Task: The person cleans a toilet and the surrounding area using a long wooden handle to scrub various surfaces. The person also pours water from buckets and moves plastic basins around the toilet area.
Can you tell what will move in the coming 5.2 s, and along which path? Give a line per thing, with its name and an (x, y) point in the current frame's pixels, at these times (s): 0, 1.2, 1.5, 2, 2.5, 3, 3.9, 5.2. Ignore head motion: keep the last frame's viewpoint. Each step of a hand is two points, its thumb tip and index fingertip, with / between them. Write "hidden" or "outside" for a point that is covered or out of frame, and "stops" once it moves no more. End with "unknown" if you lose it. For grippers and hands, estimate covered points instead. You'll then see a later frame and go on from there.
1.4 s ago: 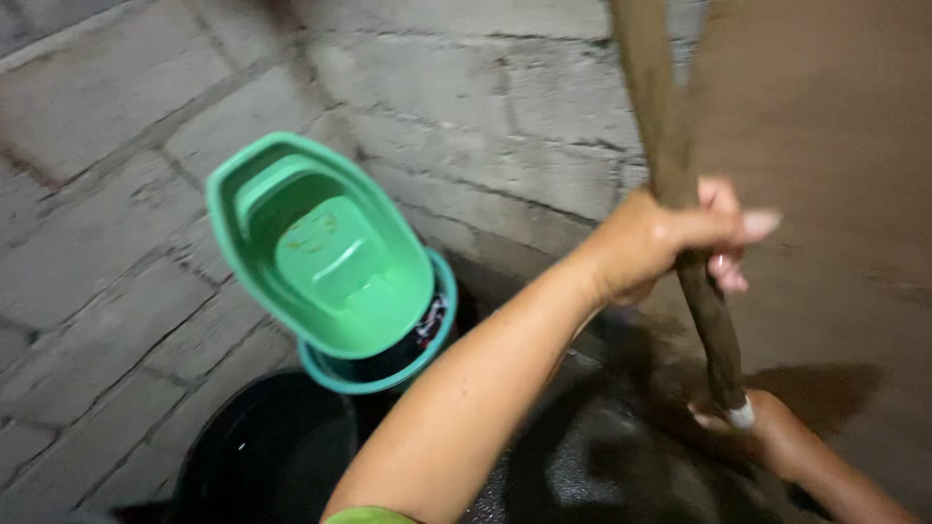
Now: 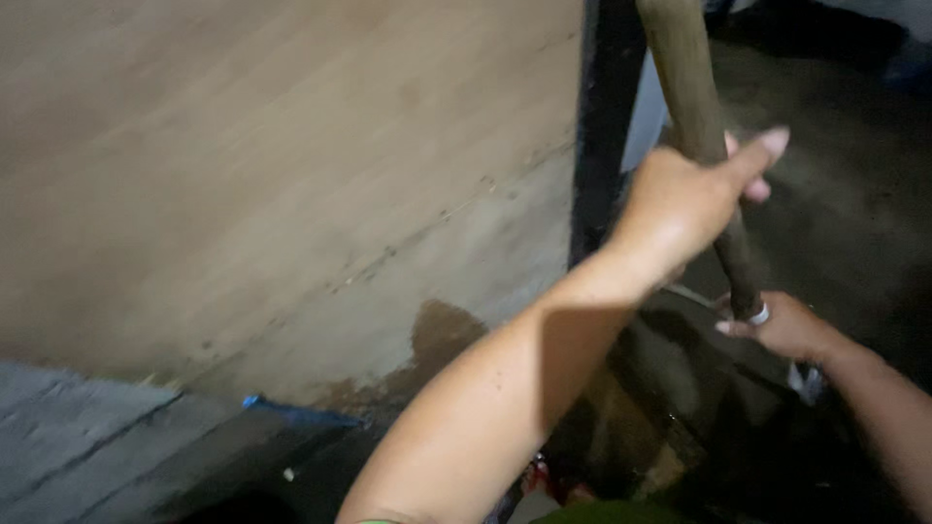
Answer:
long wooden-handled scrub brush: (732, 250) (812, 251) outside (808, 163) (818, 156) (825, 62) (793, 123) (864, 203)
left hand: (776, 151)/(751, 196) outside/(906, 149) outside outside/(883, 24) outside outside outside outside
right hand: (721, 329)/(722, 312) (757, 328)/(762, 323) (722, 234)/(727, 219) (766, 285)/(760, 270) (726, 210)/(723, 204) (767, 171)/(762, 169) (745, 204)/(756, 206) (808, 289)/(810, 281)

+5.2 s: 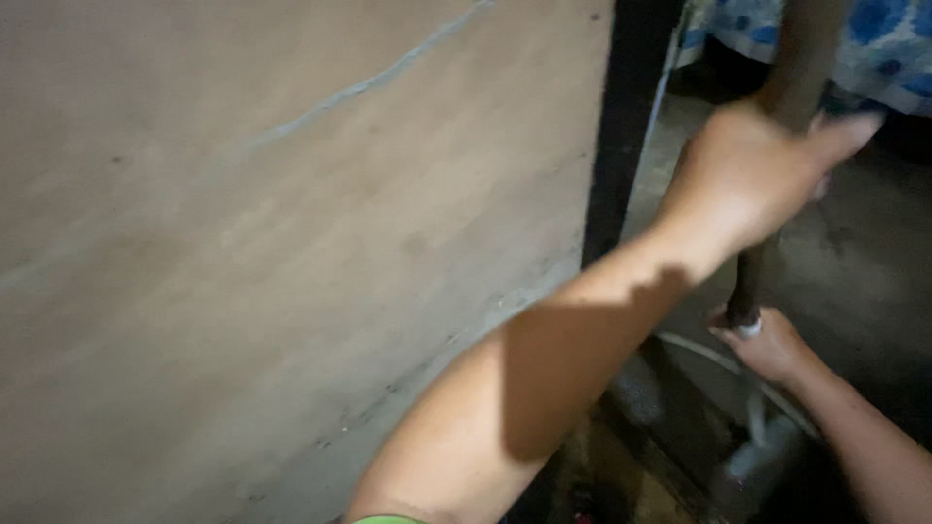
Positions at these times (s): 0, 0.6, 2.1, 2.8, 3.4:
long wooden-handled scrub brush: (751, 274) (848, 222) (715, 307) (757, 222) (797, 141)
left hand: (861, 136)/(809, 194) (856, 258)/(834, 188) (799, 202)/(747, 249) (910, 204)/(896, 203) (820, 197)/(756, 230)
right hand: (715, 331)/(713, 320) (648, 306)/(646, 288) (682, 362)/(680, 351) (687, 281)/(676, 271) (649, 313)/(658, 286)

